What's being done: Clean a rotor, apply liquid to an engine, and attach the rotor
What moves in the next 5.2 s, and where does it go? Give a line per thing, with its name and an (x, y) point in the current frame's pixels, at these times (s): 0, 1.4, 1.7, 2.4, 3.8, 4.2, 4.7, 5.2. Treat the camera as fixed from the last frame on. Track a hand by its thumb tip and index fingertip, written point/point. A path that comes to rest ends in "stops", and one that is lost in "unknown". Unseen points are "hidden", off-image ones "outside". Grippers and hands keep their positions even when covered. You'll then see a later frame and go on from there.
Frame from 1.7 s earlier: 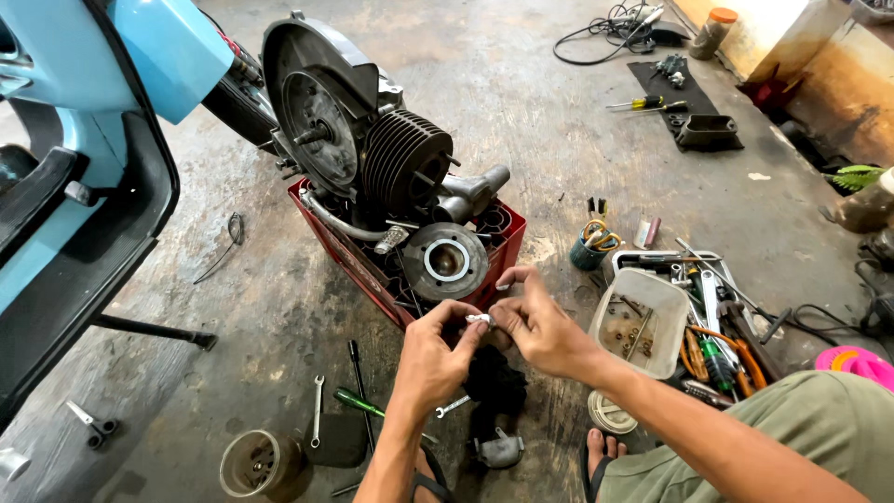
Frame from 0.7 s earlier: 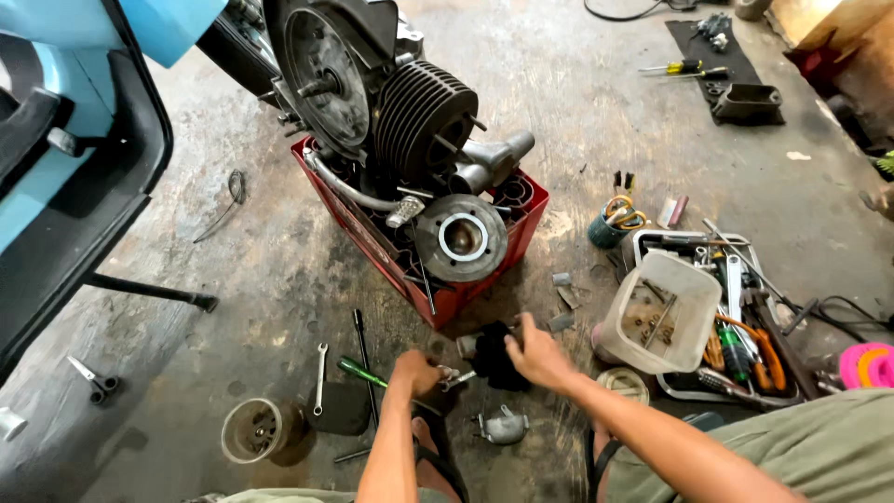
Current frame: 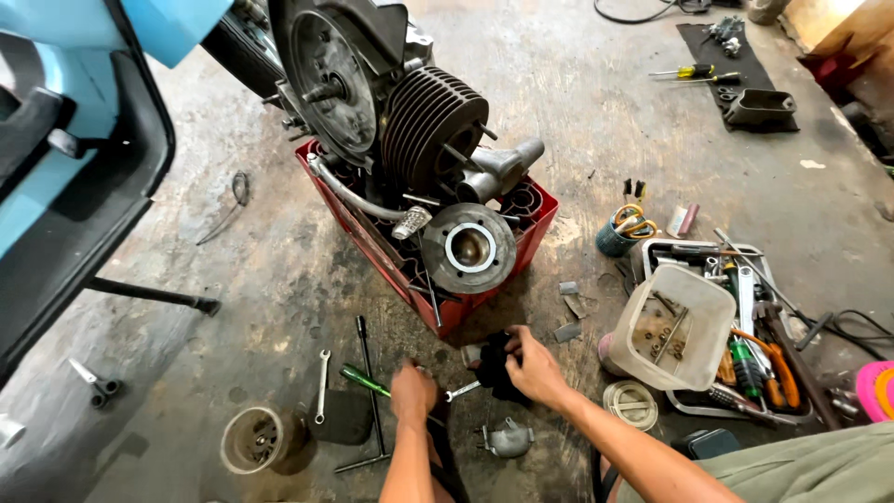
round finned metal cylinder head (rotor): (469, 249) (527, 267) (571, 255) (573, 226) (552, 230) (523, 215) (521, 201) (508, 191)
left hand: (424, 374)/(418, 367) (586, 321)/(504, 239) (596, 312)/(516, 226) (510, 247)/(483, 222) (544, 222)/(563, 260) (454, 235)/(495, 263) (465, 220)/(525, 207) (456, 208)/(506, 207)
right hand: (513, 360)/(506, 332) (557, 320)/(615, 206) (611, 321)/(654, 192) (694, 192)/(563, 211) (534, 258)/(661, 202) (477, 273)/(633, 175) (485, 256)/(617, 160) (480, 251)/(600, 148)

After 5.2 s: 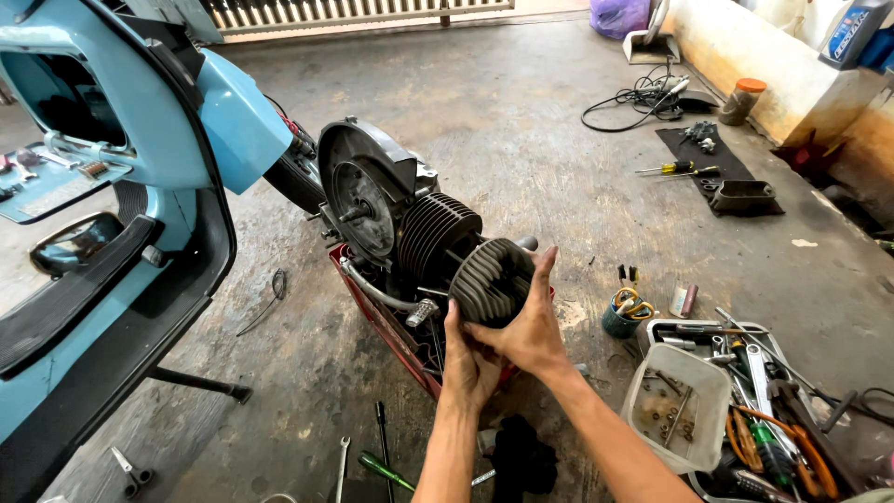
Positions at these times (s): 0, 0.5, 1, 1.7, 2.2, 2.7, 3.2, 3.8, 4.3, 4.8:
left hand: (448, 298)/(493, 295) (453, 292)/(493, 288) (460, 294)/(493, 294) (472, 315)/(483, 300) (475, 314)/(477, 289) (477, 312)/(479, 289) (469, 311)/(473, 292) (462, 304)/(472, 291) (458, 301)/(472, 287) (460, 297)/(470, 277)
right hand: (469, 333)/(557, 247) (472, 323)/(562, 239) (473, 322)/(557, 237) (468, 326)/(547, 240) (473, 321)/(544, 240) (466, 314)/(534, 231) (463, 318)/(522, 231) (467, 318)/(525, 231) (467, 315)/(528, 231) (470, 311)/(521, 228)

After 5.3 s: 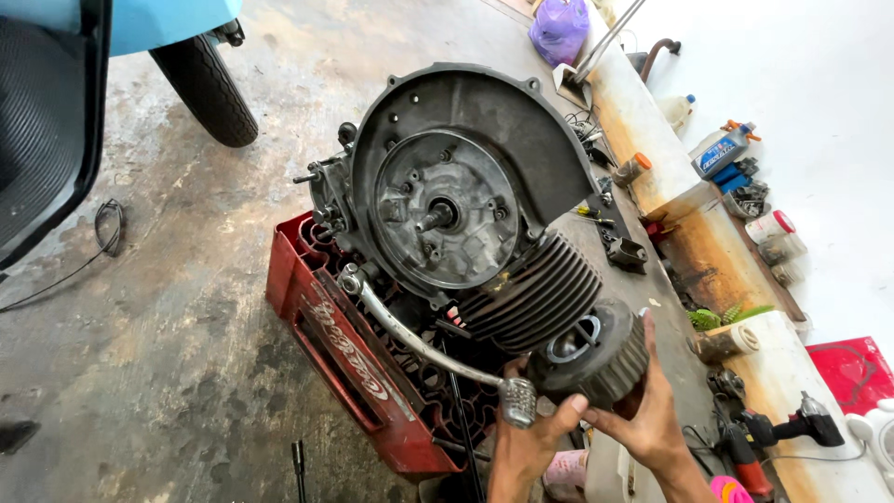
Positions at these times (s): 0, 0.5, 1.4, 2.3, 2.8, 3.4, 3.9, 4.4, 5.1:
round finned metal cylinder head (rotor): (587, 355) (589, 355) (589, 353) (576, 343) (564, 331) (567, 330) (599, 338) (580, 333) (617, 340)
left hand: (578, 400)/(539, 351) (579, 401)/(535, 343) (577, 401)/(540, 343) (567, 385)/(531, 326) (535, 364)/(533, 343) (528, 364)/(541, 341) (614, 406)/(538, 393) (579, 384)/(518, 370) (668, 395)/(564, 307)
right hand: (584, 413)/(648, 314) (586, 412)/(654, 314) (585, 412)/(652, 310) (564, 390)/(641, 301) (554, 388)/(647, 304) (569, 395)/(663, 308) (584, 406)/(668, 308) (599, 397)/(675, 301) (677, 386)/(676, 292)

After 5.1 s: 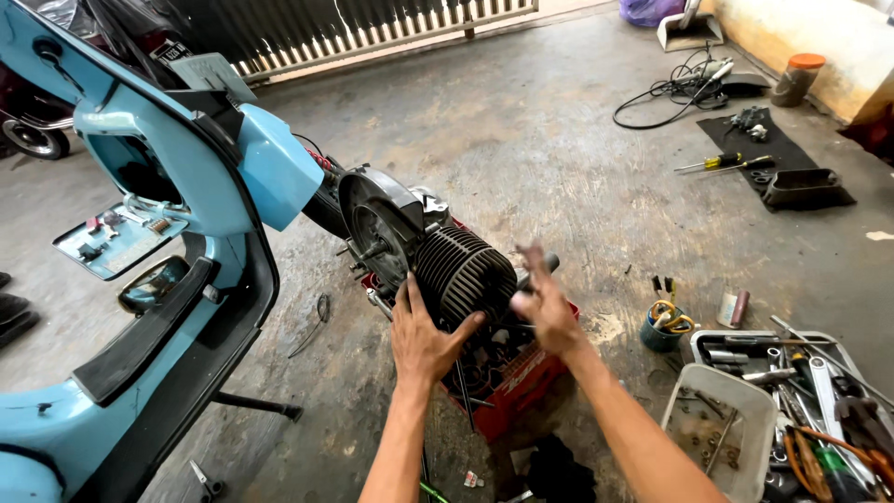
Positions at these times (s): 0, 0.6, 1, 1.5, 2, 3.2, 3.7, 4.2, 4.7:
black cloth rag: (559, 471) (559, 471) (559, 471) (559, 471) (559, 471) (549, 482) (522, 436) (530, 423) (499, 413)
left hand: (481, 311)/(405, 275) (490, 324)/(410, 272) (492, 323)/(411, 269) (446, 291)/(417, 269) (497, 419)/(497, 403) (456, 439)/(447, 446) (517, 437)/(528, 436) (523, 394)/(536, 421) (486, 385)/(502, 409)
right hand: (498, 304)/(521, 237) (512, 232)/(494, 219) (519, 229)/(500, 222) (628, 251)/(567, 252) (607, 344)/(568, 359) (572, 499)/(561, 454) (546, 478)/(539, 469) (547, 463)/(532, 440) (512, 454)/(534, 443)

